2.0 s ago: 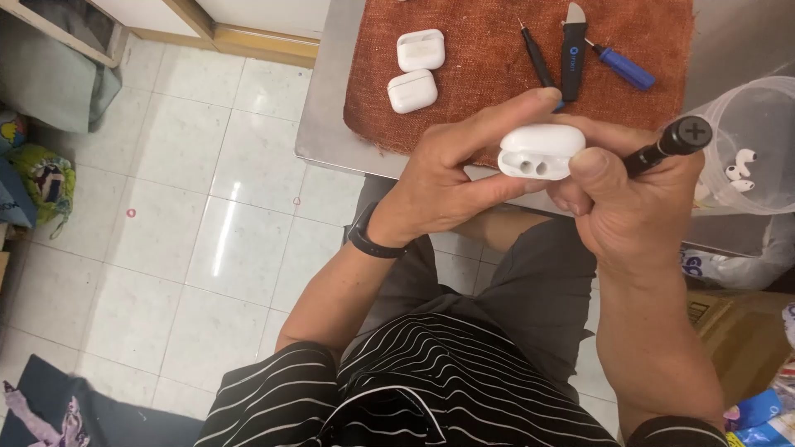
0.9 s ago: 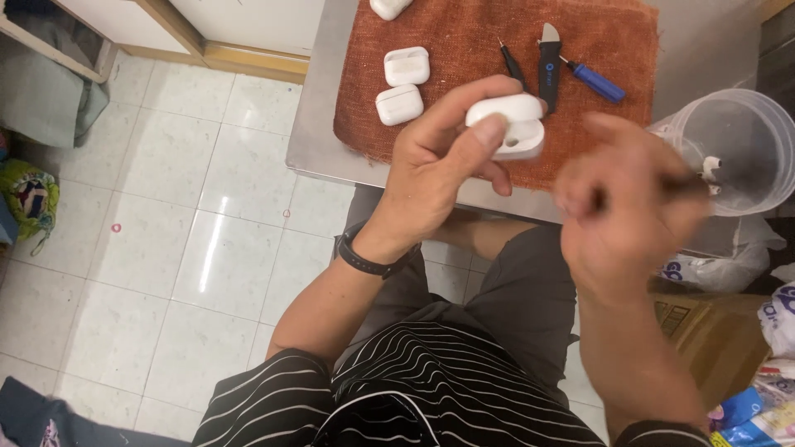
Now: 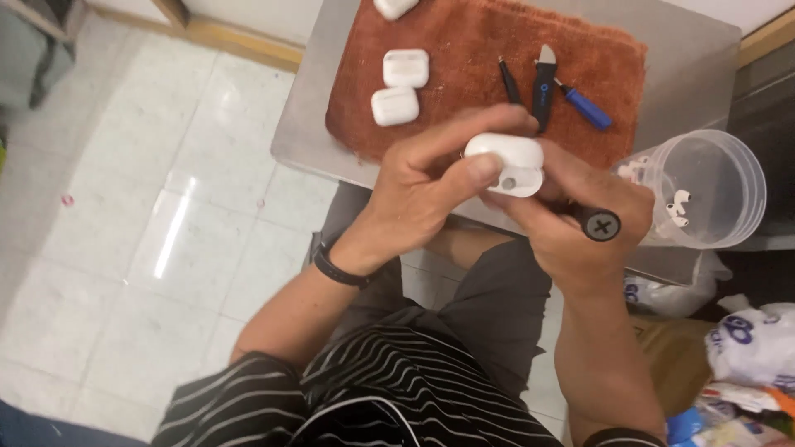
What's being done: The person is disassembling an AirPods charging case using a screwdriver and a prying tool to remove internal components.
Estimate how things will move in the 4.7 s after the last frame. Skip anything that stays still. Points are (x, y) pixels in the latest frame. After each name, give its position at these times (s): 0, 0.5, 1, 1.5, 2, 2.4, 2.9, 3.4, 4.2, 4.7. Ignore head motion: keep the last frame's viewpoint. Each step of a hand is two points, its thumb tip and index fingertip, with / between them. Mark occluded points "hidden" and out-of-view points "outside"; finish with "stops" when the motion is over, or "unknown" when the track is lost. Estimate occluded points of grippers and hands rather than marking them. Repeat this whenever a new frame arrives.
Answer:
white AirPods charging case: (507, 164) (494, 144) (501, 139) (666, 145) (440, 97) (398, 95) (382, 98) (399, 105) (416, 125) (431, 123)
black precision screwdriver: (586, 219) (569, 192) (585, 182) (728, 222) (503, 147) (463, 140) (448, 142) (465, 134) (492, 130) (479, 179)
left hand: (500, 163)/(520, 117) (472, 137)/(495, 115) (482, 132)/(503, 115) (650, 126)/(678, 126) (420, 78)/(447, 81) (372, 79)/(404, 71) (350, 80)/(389, 82) (345, 87)/(390, 73) (394, 93)/(408, 126) (432, 144)/(426, 84)
right hand: (489, 171)/(521, 139) (489, 140)/(505, 154) (494, 145)/(507, 120) (635, 150)/(665, 137) (448, 111)/(452, 86) (402, 96)/(404, 93) (387, 96)/(395, 101) (386, 117)/(395, 91) (413, 146)/(414, 129) (431, 142)/(446, 118)

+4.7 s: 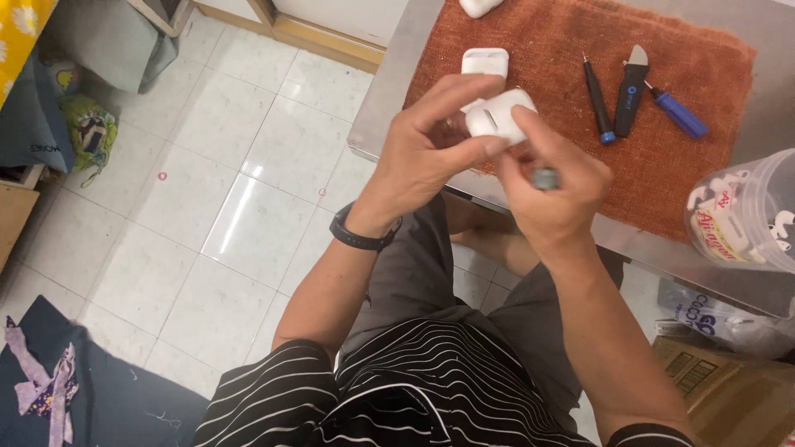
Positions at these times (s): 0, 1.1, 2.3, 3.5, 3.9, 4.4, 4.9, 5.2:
white AirPods charging case: (501, 119) (536, 127) (541, 146) (546, 154) (539, 149) (535, 153) (517, 154) (526, 153)
black precision screwdriver: (544, 178) (613, 171) (640, 180) (631, 219) (624, 216) (647, 190) hidden hidden
left hand: (500, 139)/(500, 80) (498, 148)/(515, 95) (507, 170)/(520, 113) (503, 178)/(513, 111) (495, 172)/(503, 110) (503, 171)/(515, 117) (496, 170)/(511, 129) (506, 166)/(513, 117)
right hand: (497, 139)/(516, 115) (543, 138)/(539, 125) (559, 164)/(549, 122) (556, 166)/(581, 135) (550, 162)/(575, 129) (557, 160)/(577, 121) (752, 286)/(717, 290) (748, 434)/(753, 444)

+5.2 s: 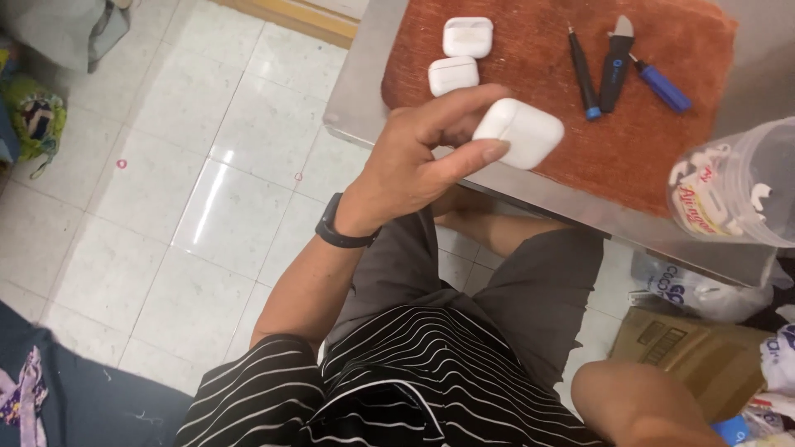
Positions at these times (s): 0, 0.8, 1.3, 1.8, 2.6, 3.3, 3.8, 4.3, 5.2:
white AirPods charging case: (519, 133) (537, 162) (541, 158) (540, 149) (514, 143) (504, 131) (506, 136) (536, 138) (472, 96)
black precision screwdriver: hidden (601, 179) (602, 165) (600, 158) (576, 147) (576, 147) (576, 147) (603, 188) (613, 80)
left hand: (498, 147)/(505, 94) (519, 144)/(553, 108) (525, 145)/(542, 135) (525, 131)/(537, 126) (496, 121)/(509, 122) (486, 96)/(507, 109) (518, 86)/(493, 132) (539, 121)/(550, 127) (467, 76)/(488, 76)
right hand: (726, 404)/(732, 413) (530, 194)/(534, 183) (518, 187)/(539, 150) (515, 169)/(534, 133) (493, 168)/(508, 126) (484, 156)/(502, 146) (515, 141)/(528, 117) (554, 149)/(561, 131) (624, 88)/(621, 90)

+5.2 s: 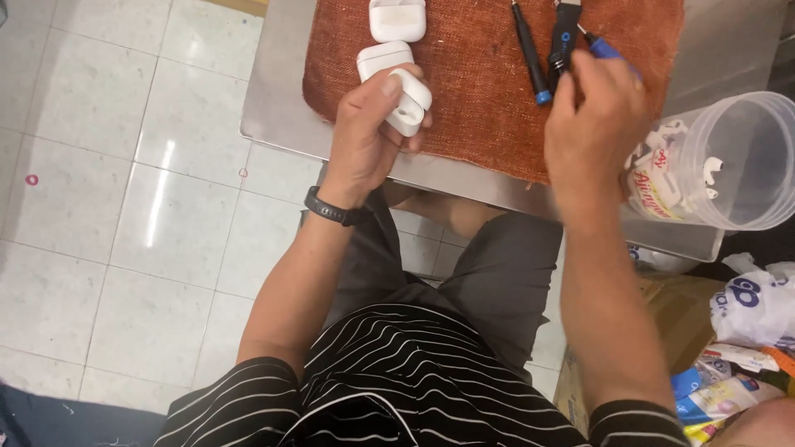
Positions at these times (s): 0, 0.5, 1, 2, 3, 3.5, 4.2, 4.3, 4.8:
white AirPods charging case: (407, 101) (397, 101) (407, 101) (422, 112) (424, 118) (419, 118) (418, 121) (417, 121) (433, 134)
black precision screwdriver: (562, 68) (565, 105) stops
blue-handled prying tool: (601, 47) (599, 51) (579, 130) (498, 174) (497, 168) (468, 187) (482, 181) (483, 179) (495, 189)
left hand: (398, 80)/(424, 75) (382, 79)/(412, 66) (395, 88)/(417, 71) (412, 100)/(430, 85) (419, 100)/(438, 94) (415, 95)/(434, 94) (413, 96)/(434, 102) (411, 95)/(432, 100) (435, 97)/(444, 136)
right hand: (574, 74)/(571, 77) (616, 69)/(591, 49) (576, 127)/(574, 96) (514, 158)/(506, 175) (501, 156)/(493, 158) (476, 177)/(472, 178) (486, 175)/(484, 165) (486, 174)/(485, 161) (493, 183)/(490, 170)

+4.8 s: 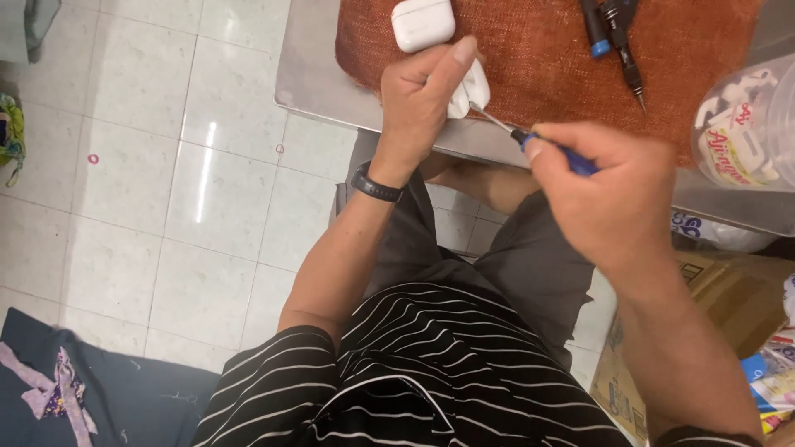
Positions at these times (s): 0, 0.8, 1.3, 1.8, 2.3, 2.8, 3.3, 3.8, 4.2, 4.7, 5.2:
white AirPods charging case: (468, 88) (461, 79) (503, 85) (543, 72) (572, 73) (587, 62) (572, 60) (559, 66) (575, 62) (581, 60) (553, 79)
blue-handled prying tool: (538, 145) (534, 140) (542, 92) (603, 79) (614, 82) (603, 108) (635, 81) (605, 92) (614, 93) (616, 91) (601, 100)
left hand: (472, 45)/(481, 91) (423, 4)/(486, 56) (477, 17)/(516, 19) (528, 76)/(534, 32) (558, 94)/(556, 7) (574, 94)/(578, 27) (546, 79)/(551, 18) (536, 69)/(548, 39) (534, 74)/(565, 32) (543, 76)/(568, 35) (533, 74)/(544, 33)
right hand: (535, 141)/(533, 127) (540, 142)/(531, 126) (512, 102)/(527, 69) (594, 56)/(571, 51) (624, 74)/(579, 53) (624, 68)/(560, 63) (583, 68)/(574, 52) (560, 76)/(561, 62) (572, 73)/(569, 58) (578, 70)/(574, 55) (562, 87)/(552, 65)

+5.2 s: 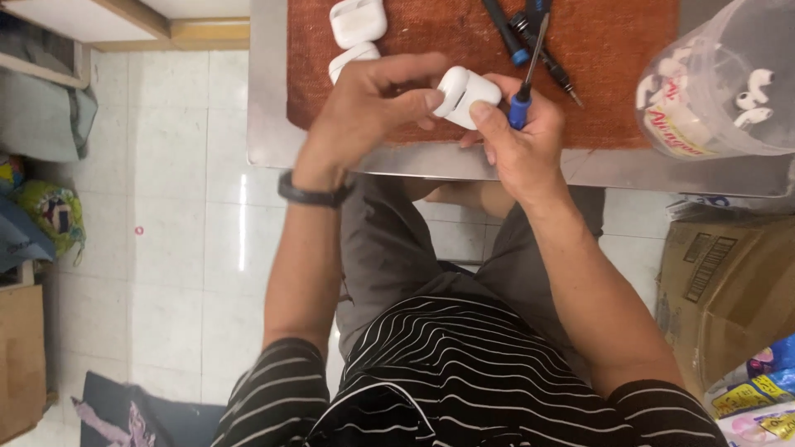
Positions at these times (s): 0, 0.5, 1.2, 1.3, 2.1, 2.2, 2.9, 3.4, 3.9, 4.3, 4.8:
white AirPods charging case: (467, 98) (472, 97) (483, 92) (479, 88) (485, 117) (470, 100) outside hidden hidden hidden hidden
blue-handled prying tool: (520, 106) (523, 102) (528, 105) (530, 101) (538, 106) (543, 107) hidden hidden (527, 174) (488, 116) (507, 112)
white AirPods Pro charging case: (353, 60) (353, 60) (353, 60) (353, 60) (353, 60) (353, 60) (353, 60) (353, 60) (378, 93) (427, 117) (449, 107)
left hand: (443, 99)/(448, 61) (453, 106)/(462, 61) (458, 92)/(458, 62) (461, 98)/(459, 69) (489, 139)/(495, 90) (484, 106)/(478, 65) outside (324, 90)/(302, 47) (395, 114)/(356, 58) (404, 120)/(406, 90) (436, 130)/(434, 92)
right hand: (477, 103)/(472, 83) (480, 100)/(478, 84) (484, 92)/(481, 72) (488, 93)/(486, 73) (513, 96)/(492, 73) (527, 92)/(495, 71) (680, 385)/(695, 396) (657, 418)/(649, 412) (487, 168)/(483, 136) (445, 132)/(446, 108) (463, 123)/(463, 95)

